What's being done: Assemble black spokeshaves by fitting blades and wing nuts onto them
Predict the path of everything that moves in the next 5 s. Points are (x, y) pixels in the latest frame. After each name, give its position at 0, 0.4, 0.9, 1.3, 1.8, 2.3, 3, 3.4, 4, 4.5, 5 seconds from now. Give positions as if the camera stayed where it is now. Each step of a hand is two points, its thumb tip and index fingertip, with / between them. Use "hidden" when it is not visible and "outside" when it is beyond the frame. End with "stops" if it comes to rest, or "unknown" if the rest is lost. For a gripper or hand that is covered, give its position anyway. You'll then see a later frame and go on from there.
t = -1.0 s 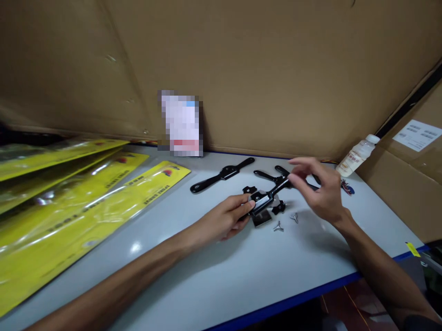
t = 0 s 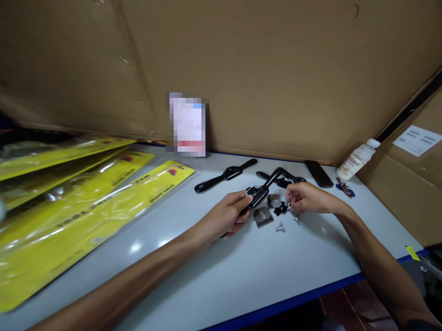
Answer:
black spokeshave: (258, 196) (259, 197) (259, 198) (260, 198) (262, 203) (263, 212) (263, 212) (262, 213) (262, 217) stops
silver wing nut: (289, 204) (289, 200) (289, 201) (287, 201) (286, 199) (264, 201) (263, 202) (261, 205) (262, 208) stops
left hand: (256, 197)/(245, 208) (256, 198)/(246, 209) (256, 198)/(246, 210) (256, 199)/(246, 210) (258, 202)/(248, 214) (260, 208)/(254, 218) (258, 208)/(252, 218) (257, 207)/(256, 215) (263, 212)/(266, 209) (264, 214)/(267, 216) (265, 214)/(268, 215)
right hand: (294, 208)/(289, 204) (295, 201)/(287, 200) (293, 203)/(289, 201) (290, 202)/(293, 204) (287, 200)/(291, 202) (268, 200)/(270, 207) (269, 201)/(267, 209) (266, 202)/(263, 208) (263, 207)/(262, 211) (266, 206)/(271, 216) (267, 209)/(271, 213)

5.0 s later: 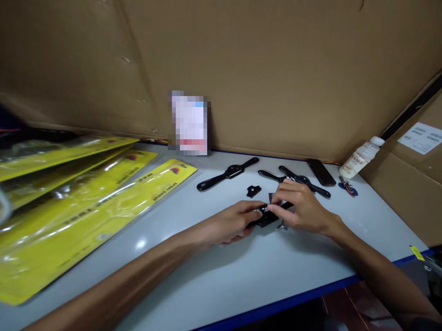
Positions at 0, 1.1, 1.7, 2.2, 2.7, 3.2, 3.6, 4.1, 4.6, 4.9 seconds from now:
black spokeshave: (266, 216) (267, 216) (266, 220) (267, 219) (267, 219) (266, 222) stops
left hand: (267, 213)/(270, 213) (266, 213)/(269, 209) (262, 215)/(268, 218) (264, 216)/(270, 217) (265, 217)/(270, 216) (265, 219)/(269, 222) stops
right hand: (268, 207)/(272, 211) (273, 203)/(275, 212) (264, 206)/(277, 218) (264, 213)/(267, 212) (268, 208)/(265, 211) (262, 214)/(274, 219) (269, 220)/(263, 214) (266, 213)/(272, 217) (263, 214)/(276, 223) (269, 220)/(264, 215)

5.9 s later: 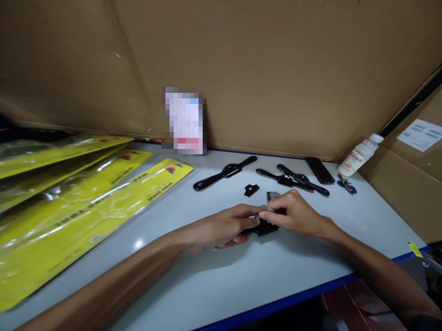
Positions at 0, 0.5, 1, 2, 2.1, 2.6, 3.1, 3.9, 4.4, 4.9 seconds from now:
black spokeshave: (264, 225) (264, 226) (265, 226) (266, 226) (265, 226) (266, 226) (263, 227) (286, 184) (309, 183) (309, 183)
silver wing nut: (265, 218) (265, 219) (265, 219) (267, 218) (267, 218) (267, 219) (275, 200) (285, 180) hidden hidden
left hand: (260, 220)/(266, 224) (262, 221)/(268, 224) (264, 223)/(269, 225) (265, 223)/(268, 226) (267, 222)/(268, 227) (264, 223)/(268, 227) (262, 223)/(266, 228) (254, 167)/(253, 155) unknown
right hand: (263, 214)/(278, 223) (263, 216)/(278, 224) (266, 221)/(274, 224) (270, 222)/(265, 218) (270, 225)/(265, 219) (268, 221)/(270, 222) (266, 216)/(275, 224) (286, 172)/(297, 192) (314, 168)/(316, 174) (310, 172)/(312, 175)

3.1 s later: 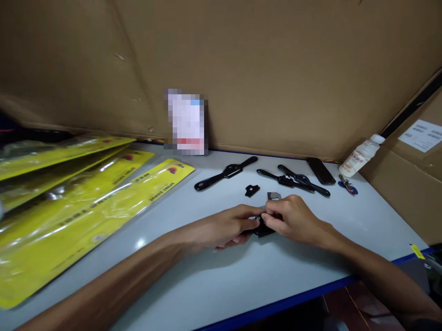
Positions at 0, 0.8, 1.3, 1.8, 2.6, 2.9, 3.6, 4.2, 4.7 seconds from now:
black spokeshave: (264, 227) (287, 185) (310, 183) stops
black spokeshave: (231, 170) (231, 170) (231, 170) (231, 170) (232, 173) (234, 168) (255, 181) (260, 183) (265, 188)
silver wing nut: (276, 200) (286, 180) hidden hidden hidden hidden hidden hidden hidden
slotted steel blade: (274, 197) (274, 197) (274, 197) (274, 197) (274, 197) (276, 200) (275, 188) (270, 192) (265, 187)
left hand: (262, 223)/(267, 228) (255, 167)/(254, 155) unknown
right hand: (266, 217)/(276, 225) (286, 172)/(298, 192) (315, 168)/(317, 174) (311, 172)/(312, 175) (273, 205)/(273, 191) (274, 212)/(274, 199) (275, 183)/(283, 188) (268, 192)/(279, 197) (268, 193)/(271, 197)

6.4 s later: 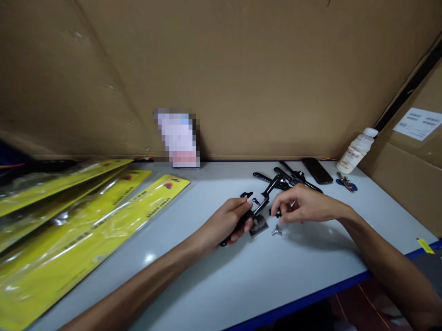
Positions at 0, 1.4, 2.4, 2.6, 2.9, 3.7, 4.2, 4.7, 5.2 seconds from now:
black spokeshave: (256, 205) (252, 196) (260, 207) (264, 213) (263, 216) (264, 213) (263, 213) (259, 209) (258, 211)
slotted steel blade: (255, 202) (251, 193) (259, 204) (261, 213) (262, 212) (262, 210) (261, 210) (259, 205) hidden
small black cap plate: (276, 212) (280, 212) (270, 196) (265, 203) (264, 213) (267, 201) (270, 203) (267, 204) (259, 208)
left hand: (259, 202)/(251, 215) (251, 194)/(245, 206) (260, 203)/(257, 214) (264, 211)/(255, 224) (264, 213)/(256, 224) (262, 209)/(256, 221) (262, 209)/(259, 220) (257, 205)/(255, 217) (257, 205)/(254, 221)
right hand: (281, 223)/(277, 222) (281, 215)/(284, 214) (270, 192)/(277, 188) (271, 200)/(265, 199) (271, 208)/(261, 212) (272, 198)/(268, 199) (278, 208)/(261, 193) (267, 198)/(274, 201) (265, 204)/(277, 213)

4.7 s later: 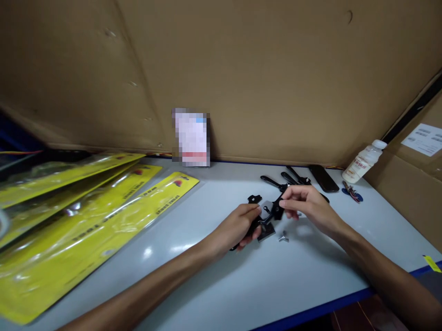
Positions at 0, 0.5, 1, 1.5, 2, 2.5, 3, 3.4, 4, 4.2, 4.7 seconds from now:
black spokeshave: (266, 213) (265, 215) (266, 210) (269, 215) (271, 218) (271, 221) (270, 224) (268, 223) (268, 222) (271, 222) (273, 220)
small black cap plate: (278, 210) (267, 212) (266, 207) (268, 212) (270, 215) (270, 217) (269, 220) (267, 221) (270, 219) stops
silver wing nut: hidden hidden (297, 213) (294, 220) (290, 222) (271, 212) (267, 215) (264, 214) (269, 215) (270, 215) (274, 215)
left hand: (264, 209)/(262, 221) (264, 210)/(260, 225) (265, 210)/(256, 221) (265, 214)/(257, 226) (267, 217)/(262, 227) (273, 220)/(264, 229) (274, 219)/(265, 229) (271, 222)/(268, 227) (271, 216)/(277, 215) (268, 219)/(276, 222) (269, 220)/(277, 219)
right hand: (277, 203)/(282, 206) (272, 208)/(284, 218) (299, 200)/(307, 205) (302, 218)/(297, 223) (290, 228)/(280, 226) (272, 210)/(271, 212) (269, 212)/(269, 218) (272, 212)/(267, 220) (270, 212)/(269, 214) (271, 210)/(273, 217) (276, 215)/(270, 210)

